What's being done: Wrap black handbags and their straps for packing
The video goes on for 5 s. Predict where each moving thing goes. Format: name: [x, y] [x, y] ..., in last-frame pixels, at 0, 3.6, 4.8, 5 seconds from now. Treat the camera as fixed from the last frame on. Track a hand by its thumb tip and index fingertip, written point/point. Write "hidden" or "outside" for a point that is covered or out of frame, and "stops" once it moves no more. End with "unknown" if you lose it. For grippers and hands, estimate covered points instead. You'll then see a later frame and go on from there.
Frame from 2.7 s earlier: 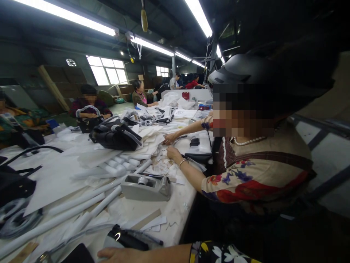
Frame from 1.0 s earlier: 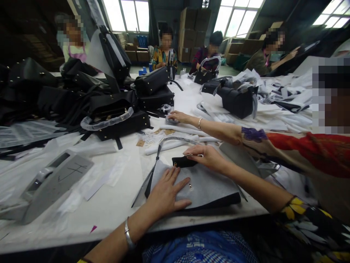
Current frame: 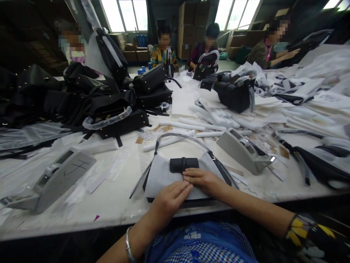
thin translucent wrapping sheet: [180, 183] [188, 179] [181, 181] [180, 182]
folded white foam pad: hidden [258, 164] [224, 180] [230, 178]
right hand: [190, 185]/[181, 181] [255, 142]/[243, 120] [222, 202]/[219, 175] [238, 200]/[228, 174]

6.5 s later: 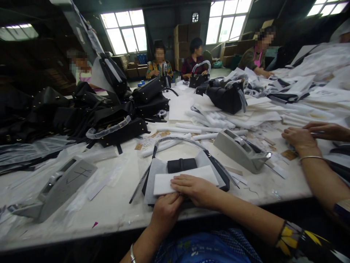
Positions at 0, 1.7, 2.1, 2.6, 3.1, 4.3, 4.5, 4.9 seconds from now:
white foam tube: [165, 145] [207, 116] [204, 166] [206, 167] [226, 223] hidden hidden hidden
right hand: [184, 195]/[170, 187] [227, 124]/[222, 121] [221, 180]/[216, 168] [215, 180]/[214, 165] [257, 215]/[246, 205] [222, 190]/[211, 182] [216, 185]/[201, 177] [213, 186]/[201, 178]

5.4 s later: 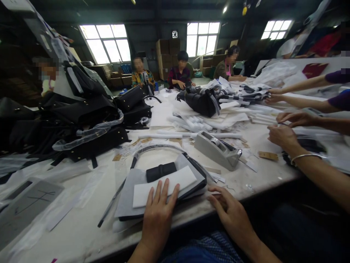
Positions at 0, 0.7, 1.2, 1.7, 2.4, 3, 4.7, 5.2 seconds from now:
black handbag with gold clasp: [161, 186] [156, 189] [151, 183] [145, 175] [147, 176] [152, 179] hidden hidden
thin translucent wrapping sheet: [156, 188] [150, 192] [143, 184] [136, 171] [138, 172] [142, 177] hidden hidden
folded white foam pad: [165, 186] [158, 187] [145, 184] [140, 177] [142, 178] [146, 182] hidden hidden
translucent wrapping strip: hidden hidden hidden [187, 168] [185, 188] [178, 191] [167, 153] [168, 154]
left hand: [167, 200]/[179, 185] [161, 201]/[171, 187] [156, 192]/[155, 177] [149, 183]/[142, 167] [149, 184]/[145, 167] [152, 189]/[152, 174] unknown
right hand: [210, 196]/[208, 190] [195, 181]/[189, 176] [189, 162]/[182, 164] [190, 160]/[188, 156] [186, 219]/[183, 218] [169, 188]/[164, 178] [165, 152]/[167, 151] [166, 154]/[167, 154]

